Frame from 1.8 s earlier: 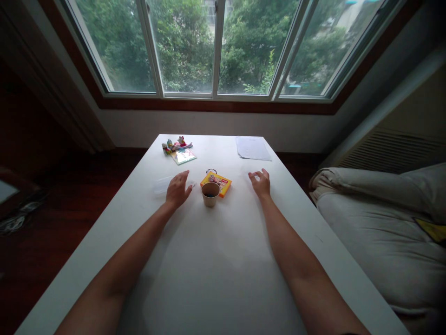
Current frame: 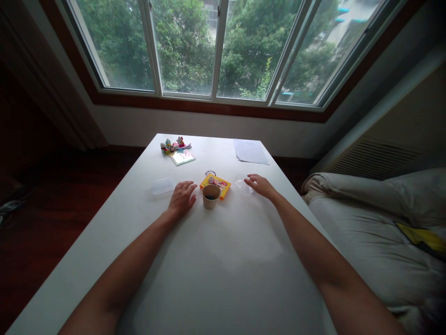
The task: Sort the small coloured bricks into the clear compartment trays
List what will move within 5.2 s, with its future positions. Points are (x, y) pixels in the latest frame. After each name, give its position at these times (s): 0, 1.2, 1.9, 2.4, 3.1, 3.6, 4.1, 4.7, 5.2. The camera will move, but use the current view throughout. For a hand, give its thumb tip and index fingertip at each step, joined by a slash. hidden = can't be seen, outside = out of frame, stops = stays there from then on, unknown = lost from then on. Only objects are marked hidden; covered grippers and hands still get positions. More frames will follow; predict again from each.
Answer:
yellow printed box: (217, 185) (217, 185) (217, 185) (204, 182) (183, 178) (187, 178) (179, 175) stops
clear plastic compartment tray: (243, 186) (239, 188) (214, 183) (207, 179) (184, 175) (186, 173) (177, 171) stops
small clear plastic box: hidden hidden (185, 186) (178, 185) (180, 189) (180, 188) (173, 185) stops
left hand: (194, 196)/(198, 187) (192, 193)/(194, 186) (185, 190)/(188, 181) (180, 186)/(175, 177) (177, 184)/(175, 173) (179, 184)/(174, 173) (170, 181)/(167, 175) (199, 191)/(200, 175) (213, 195)/(215, 194)
right hand: (246, 181)/(250, 187) (234, 191)/(240, 183) (215, 194)/(216, 181) (208, 193)/(209, 176) (189, 185)/(184, 170) (197, 181)/(198, 171) (196, 182)/(190, 175) (223, 193)/(219, 191) (229, 201)/(226, 200)

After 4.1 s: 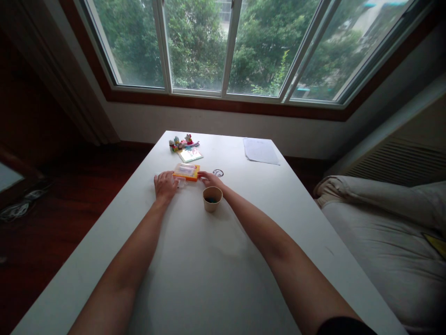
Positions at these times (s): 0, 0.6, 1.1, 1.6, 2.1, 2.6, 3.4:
brown paper cup: (213, 198) (213, 198) (218, 188) (208, 171) (204, 175) stops
left hand: (178, 179)/(176, 173) (206, 191)/(208, 175) (221, 195)/(223, 194) (215, 188)/(219, 182) (212, 212)/(213, 199) (214, 215)/(213, 200) outside
right hand: (204, 180)/(198, 174) (231, 194)/(227, 191) (237, 202)/(234, 201) (238, 202)/(235, 202) (236, 213)/(232, 206) (228, 222)/(227, 204) (231, 217)/(228, 206)

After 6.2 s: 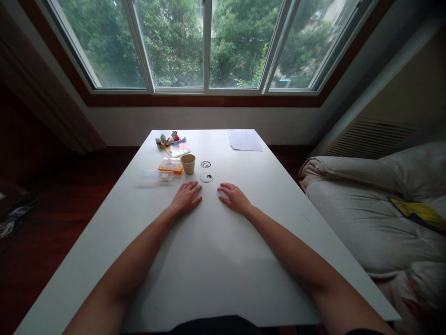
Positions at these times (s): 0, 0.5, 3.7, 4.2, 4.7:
left hand: (201, 198)/(202, 187) (204, 202)/(201, 185) (193, 191)/(194, 192) stops
right hand: (220, 197)/(217, 190) (214, 205)/(213, 190) unknown

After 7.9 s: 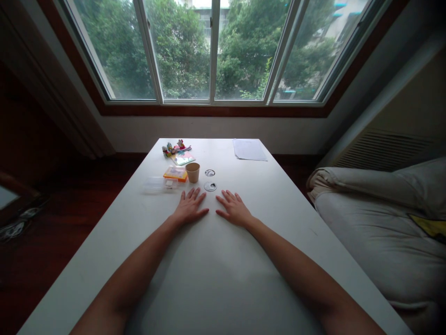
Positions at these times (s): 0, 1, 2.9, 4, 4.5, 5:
brown paper cup: (193, 172) (193, 172) (192, 169) (231, 174) (233, 176) (237, 176)
yellow printed box: (176, 175) (176, 175) (176, 175) (181, 174) (188, 182) (192, 183)
clear plastic compartment tray: (176, 171) (176, 171) (178, 169) (194, 180) (208, 188) (224, 201)

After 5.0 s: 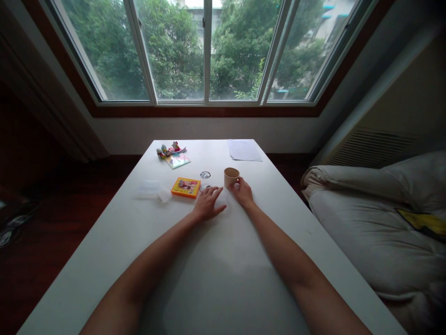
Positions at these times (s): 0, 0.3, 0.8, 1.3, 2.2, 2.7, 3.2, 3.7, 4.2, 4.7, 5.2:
brown paper cup: (231, 178) (225, 177) (217, 179) (218, 179) (218, 179) (218, 178) (229, 179) (227, 179) (228, 178) (225, 179) (225, 179)
yellow printed box: (186, 187) (181, 186) (185, 187) (186, 187) (196, 188) (199, 188) stops
clear plastic compartment tray: (218, 206) (219, 205) (219, 205) (222, 201) (242, 190) (248, 188) (248, 188) (248, 188) (248, 188) (242, 191) (237, 189)
left hand: (225, 206)/(223, 189) (200, 192)/(200, 186) (210, 206)/(213, 200) (177, 188)/(174, 179) (191, 197)/(189, 185) (190, 198)/(192, 186) (169, 189)/(173, 184) (174, 187)/(170, 183) (166, 185)/(160, 183) (176, 187)/(171, 181) (180, 188)/(176, 181)
right hand: (231, 186)/(235, 179) (229, 186)/(230, 179) (225, 187)/(223, 183) (219, 203)/(219, 194) (240, 187)/(237, 181) (215, 186)/(223, 172) (225, 184)/(235, 173) (225, 189)/(228, 176) (225, 189)/(226, 180) (247, 181)/(247, 181) (243, 181)/(241, 180)

